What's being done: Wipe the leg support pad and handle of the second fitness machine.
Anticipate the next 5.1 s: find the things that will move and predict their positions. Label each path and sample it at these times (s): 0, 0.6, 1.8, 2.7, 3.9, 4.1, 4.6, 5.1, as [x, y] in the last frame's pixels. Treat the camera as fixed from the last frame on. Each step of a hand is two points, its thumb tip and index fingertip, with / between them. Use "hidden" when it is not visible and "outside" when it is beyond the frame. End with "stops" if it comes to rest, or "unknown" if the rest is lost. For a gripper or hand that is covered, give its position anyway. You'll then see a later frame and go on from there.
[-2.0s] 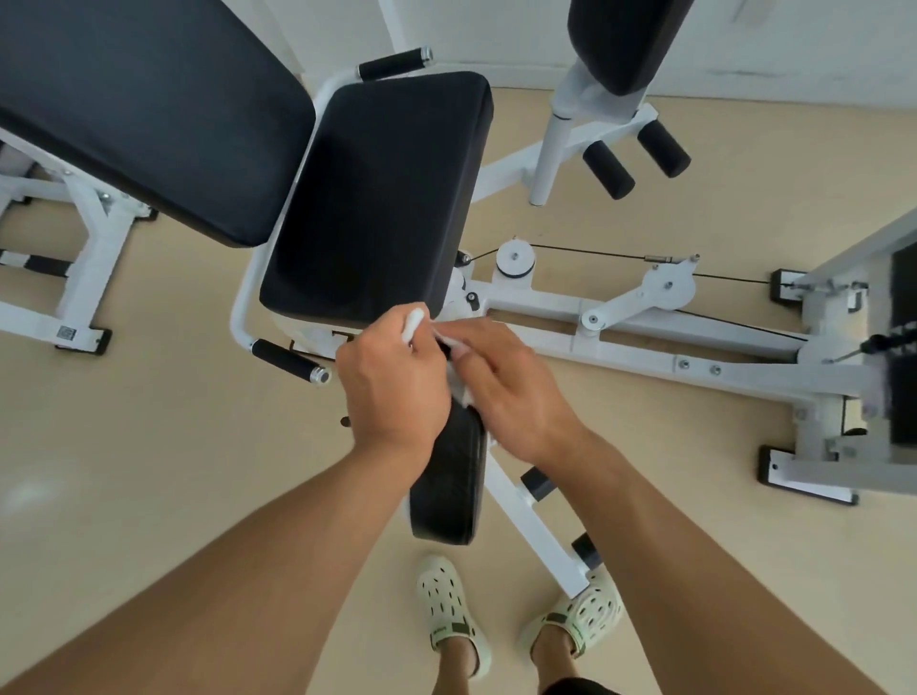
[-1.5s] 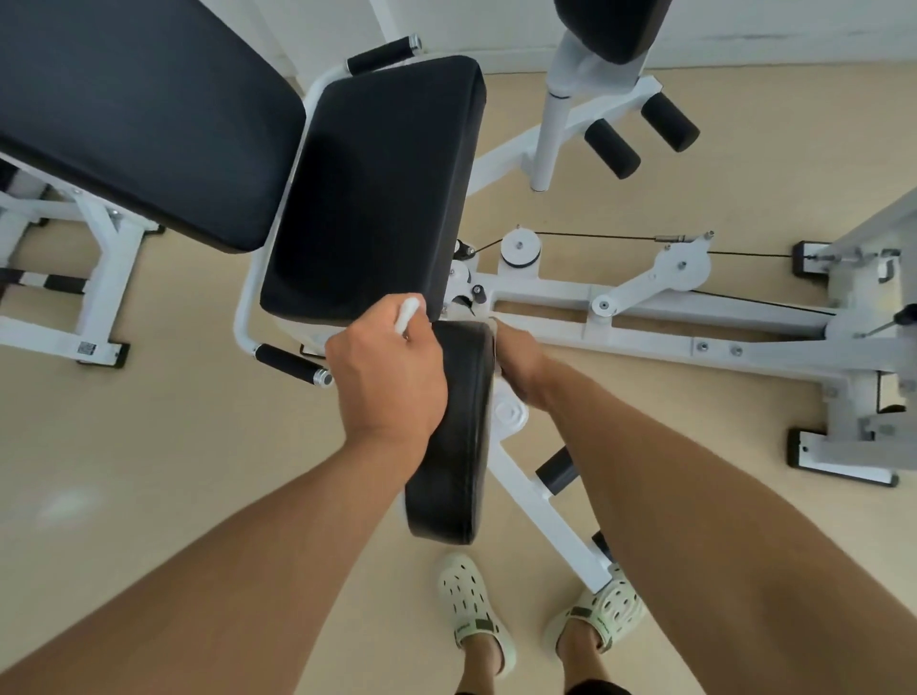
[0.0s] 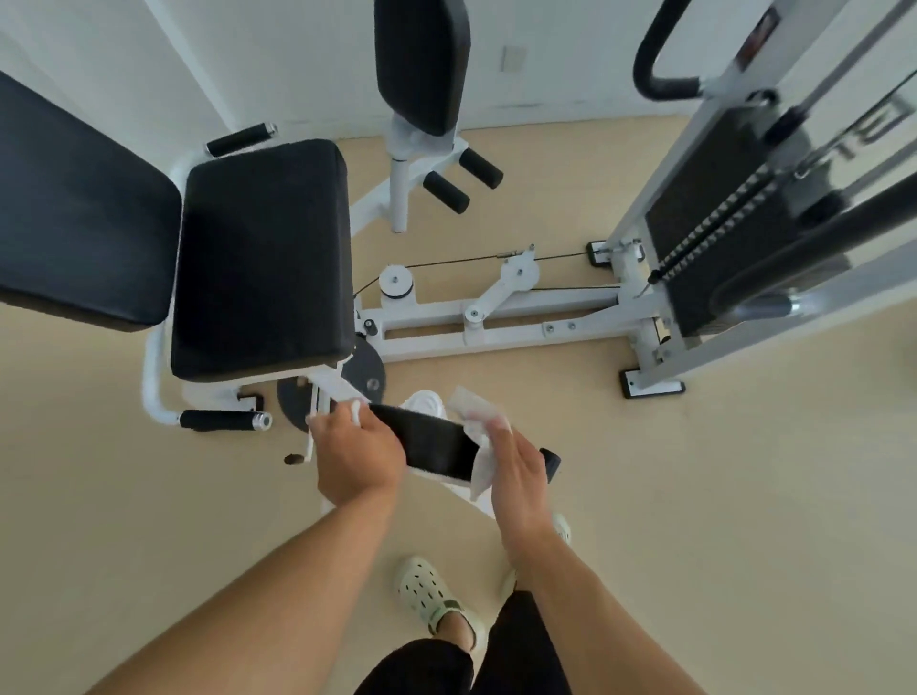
white wet wipe: [479, 437] [483, 322] [412, 312] [618, 274] [676, 128] [620, 95] [515, 8] outside
crumpled white wipe: [355, 414] [470, 456] [475, 396] [569, 295] [598, 153] [565, 120] [419, 90] [417, 59]
black leg support pad: [423, 441] [470, 393] [419, 326] [495, 365] hidden hidden hidden hidden
left hand: [356, 405]/[359, 411] [501, 462]/[494, 445] [490, 394]/[484, 371] [590, 298]/[585, 296] [628, 141]/[582, 141] [593, 97]/[550, 107] [433, 74]/[408, 85] [430, 44]/[407, 50]
right hand: [493, 418]/[459, 418] [464, 358]/[472, 327] [424, 325]/[413, 318] [628, 248]/[610, 261] [706, 88]/[681, 104] [633, 72]/[625, 79] outside/[511, 4] outside

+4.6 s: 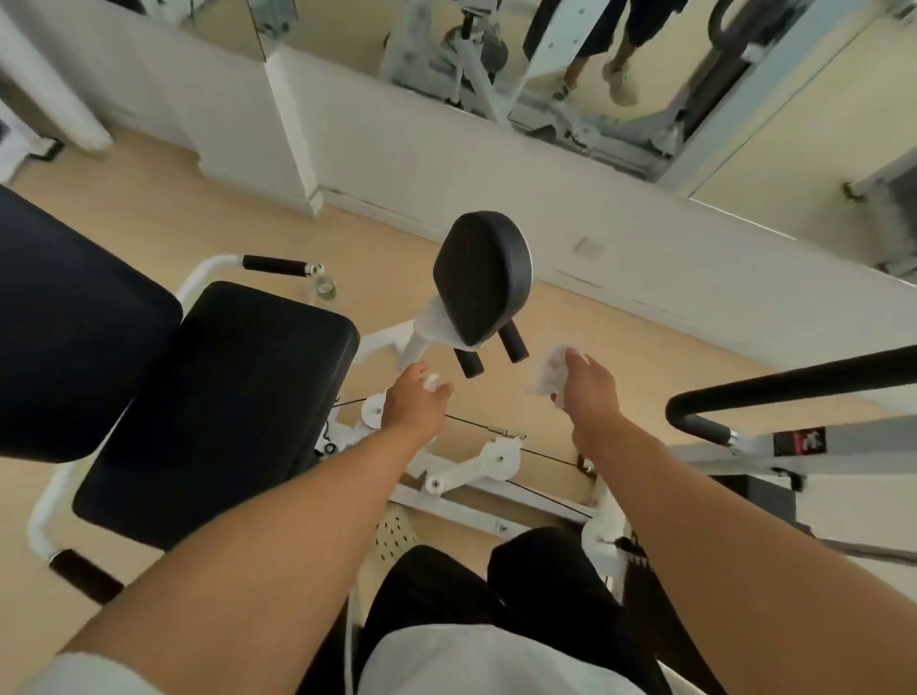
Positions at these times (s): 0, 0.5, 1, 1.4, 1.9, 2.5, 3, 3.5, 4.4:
white wet wipe: [552, 373] [552, 228] [489, 222] [450, 215] [459, 204] [474, 256] [455, 260] [447, 286] [472, 231]
crumpled white wipe: [431, 381] [451, 332] [453, 321] [401, 214] [407, 223] [455, 197] [438, 206] [436, 213] [438, 204]
black leg support pad: [483, 277] [483, 277] [467, 270] [449, 254] [427, 262] [434, 257] [428, 264] [426, 274] [431, 259]
left hand: [450, 381]/[427, 363] [468, 329]/[449, 313] [465, 315]/[452, 304] [409, 205]/[404, 197] [429, 207]/[406, 237] [476, 193]/[466, 203] [457, 199]/[457, 202] [451, 205]/[455, 218] [459, 197]/[442, 224]
right hand: [567, 356]/[550, 367] [554, 223]/[553, 214] [486, 246]/[491, 213] [447, 234]/[443, 205] [476, 221]/[477, 202] [469, 245]/[474, 249] [459, 252]/[430, 263] [446, 279]/[418, 293] [473, 236]/[457, 230]

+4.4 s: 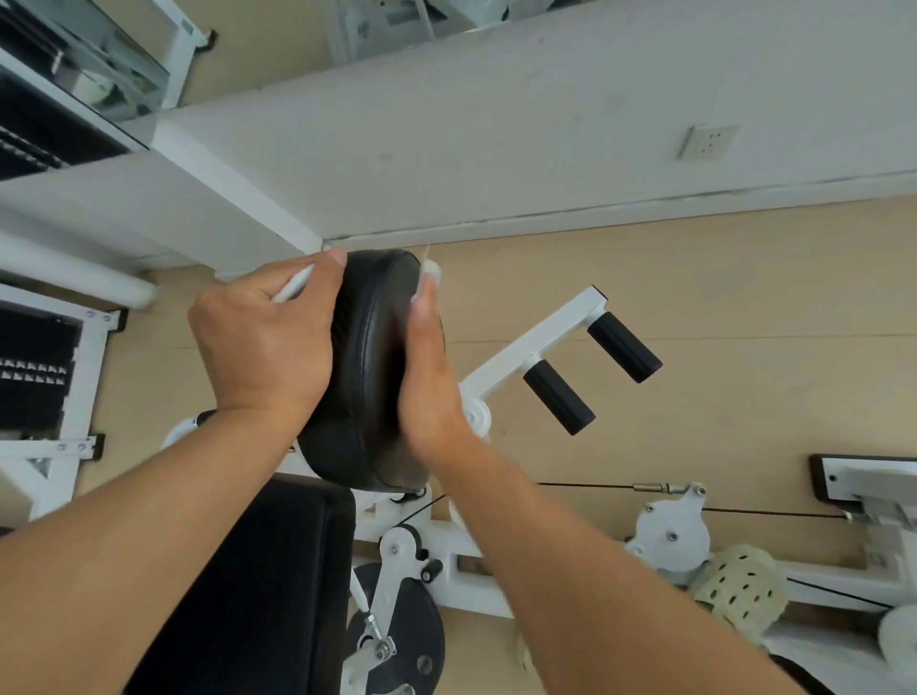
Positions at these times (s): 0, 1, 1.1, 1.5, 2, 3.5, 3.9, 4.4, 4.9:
white wet wipe: [428, 274] [326, 268] [347, 307] [435, 429] [372, 301] [419, 373] [310, 251] [322, 259] [336, 269]
crumpled white wipe: [292, 285] [253, 306] [248, 316] [243, 340] [245, 355] [252, 345] [258, 346] [260, 360] [254, 354]
black leg support pad: [367, 370] [351, 391] [342, 386] [369, 393] [376, 396] [367, 393] [385, 397] [386, 401] [400, 417]
left hand: [332, 245]/[327, 316] [247, 260]/[286, 249] [244, 267]/[288, 252] [236, 300]/[294, 291] [237, 314]/[286, 300] [246, 299]/[297, 286] [253, 301]/[295, 286] [254, 327]/[290, 308] [233, 324]/[224, 289]
right hand: [422, 294]/[411, 277] [336, 342]/[315, 306] [343, 410]/[334, 338] [416, 481]/[433, 422] [383, 317]/[369, 350] [414, 400]/[409, 353] [329, 244]/[313, 259] [451, 437]/[419, 428] [316, 310]/[292, 303]

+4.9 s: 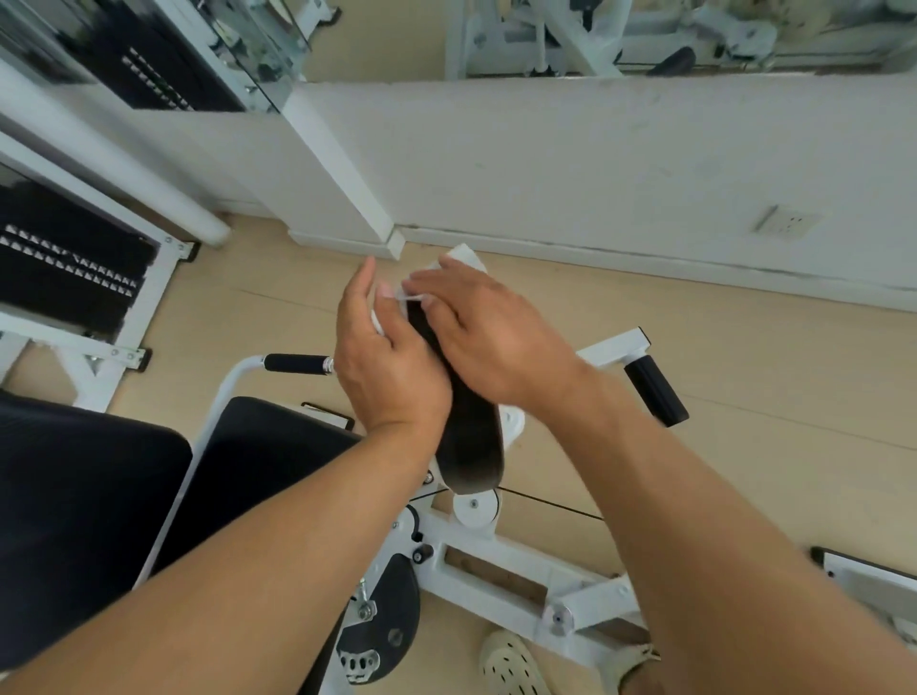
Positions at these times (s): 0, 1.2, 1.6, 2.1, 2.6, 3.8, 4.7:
white wet wipe: [456, 265] [522, 535] outside outside hidden hidden hidden
black leg support pad: [461, 401] [486, 387] [464, 437] [534, 445] stops
left hand: [372, 290]/[366, 260] [385, 330]/[398, 304] [479, 615]/[538, 615] outside unknown
right hand: [434, 295]/[410, 284] [534, 514]/[510, 500] outside outside unknown

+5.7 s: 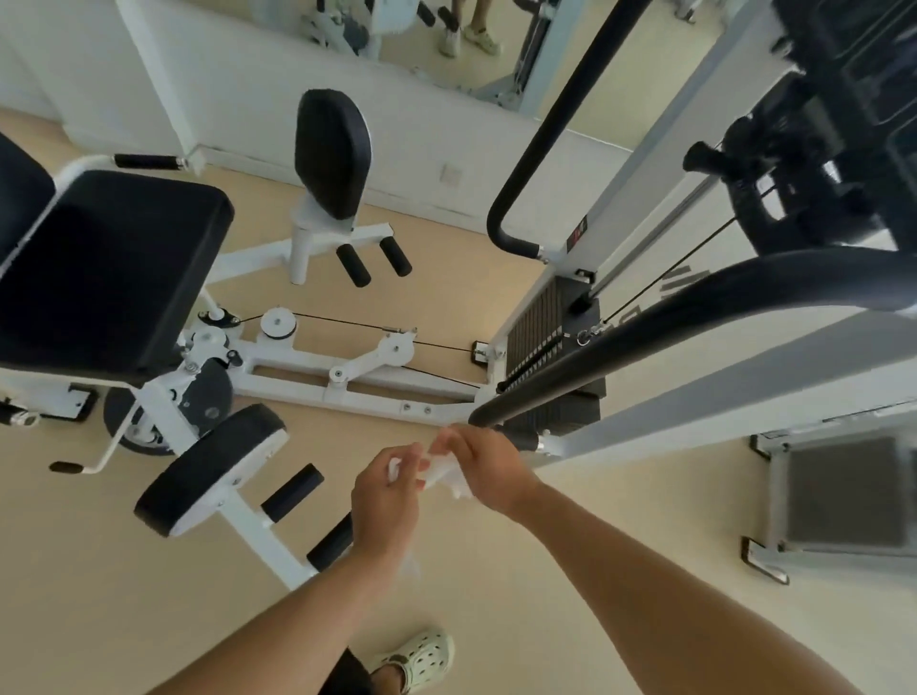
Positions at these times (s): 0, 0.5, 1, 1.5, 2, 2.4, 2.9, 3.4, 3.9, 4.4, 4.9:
white wet wipe: [446, 473] [618, 448] [899, 349] [870, 294] outside [804, 267] [560, 367] [429, 451] [437, 331] [444, 279] [501, 26]
crumpled white wipe: [396, 469] [550, 397] [588, 374] [560, 384] [521, 392] [461, 398] [406, 410] [339, 404] [376, 307] [396, 191] outside
left hand: [413, 442]/[426, 456] [598, 387]/[596, 402] [630, 349]/[624, 386] [602, 360]/[596, 391] [555, 363]/[552, 399] [488, 368]/[490, 401] [429, 385]/[434, 408] [372, 385]/[372, 400] [419, 295]/[416, 302] [435, 177]/[433, 184] [506, 2]/outside
right hand: [446, 431]/[433, 457] [673, 396]/[638, 381] outside [758, 292]/[743, 266] outside [814, 261]/[795, 247] [518, 411]/[515, 391] [437, 425]/[424, 422] [450, 286]/[450, 292] [450, 240]/[448, 232] [528, 4]/[516, 1]

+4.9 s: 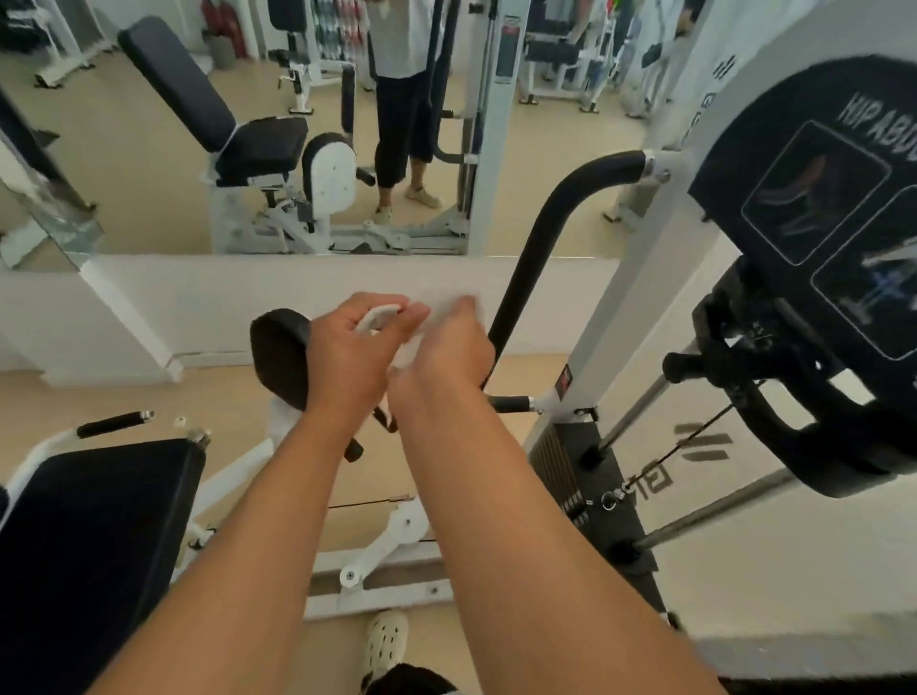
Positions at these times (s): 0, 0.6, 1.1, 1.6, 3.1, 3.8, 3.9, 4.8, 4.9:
white wet wipe: [427, 327] [646, 113] [560, 201] [576, 170] [454, 390] [519, 323] [538, 305] hidden hidden
crumpled white wipe: [377, 318] [477, 250] [475, 278] [444, 289] [411, 331] [432, 331] [421, 330] [400, 340] [396, 347]
left hand: [426, 307]/[414, 303] [506, 249]/[508, 232] [500, 272]/[499, 264] [468, 284]/[468, 275] [433, 322]/[433, 316] [454, 325]/[457, 320] [446, 325]/[447, 320] [419, 331]/[421, 330] [415, 338]/[416, 337]
right hand: [449, 297]/[436, 301] [638, 105]/[647, 75] [519, 224]/[522, 229] [566, 167]/[571, 177] [455, 366]/[446, 372] [505, 330]/[514, 317] [543, 311]/[560, 301] [492, 340]/[487, 309] [496, 377]/[482, 350]

